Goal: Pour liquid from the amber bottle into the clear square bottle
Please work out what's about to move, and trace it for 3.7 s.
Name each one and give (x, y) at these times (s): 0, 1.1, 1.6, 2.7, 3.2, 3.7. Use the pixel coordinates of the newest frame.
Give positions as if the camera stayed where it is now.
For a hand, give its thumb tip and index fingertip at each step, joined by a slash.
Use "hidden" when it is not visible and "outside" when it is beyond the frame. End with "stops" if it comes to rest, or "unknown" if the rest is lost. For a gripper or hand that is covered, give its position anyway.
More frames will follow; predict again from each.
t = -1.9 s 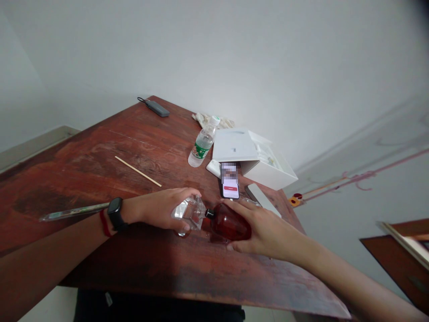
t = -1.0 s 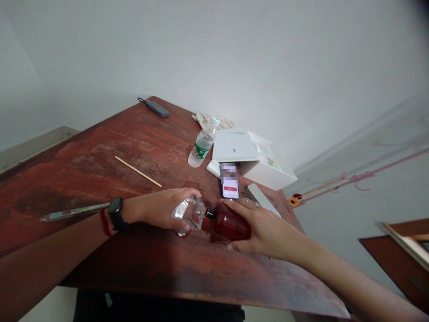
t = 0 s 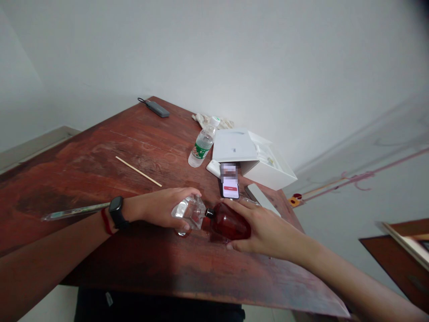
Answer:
amber glass bottle: (230, 222) (227, 223) (223, 221) (227, 215) (225, 212) (225, 210)
clear square glass bottle: (190, 212) (188, 211) (187, 211) (182, 178) stops
left hand: (188, 231)/(201, 201) (188, 232)/(198, 201) (186, 228)/(195, 198) (181, 185)/(177, 167) (180, 184)/(177, 167) (179, 184)/(179, 152)
right hand: (231, 246)/(219, 201) (225, 247)/(219, 201) (216, 244)/(219, 199) (215, 232)/(231, 197) (214, 230)/(227, 193) (213, 229)/(228, 193)

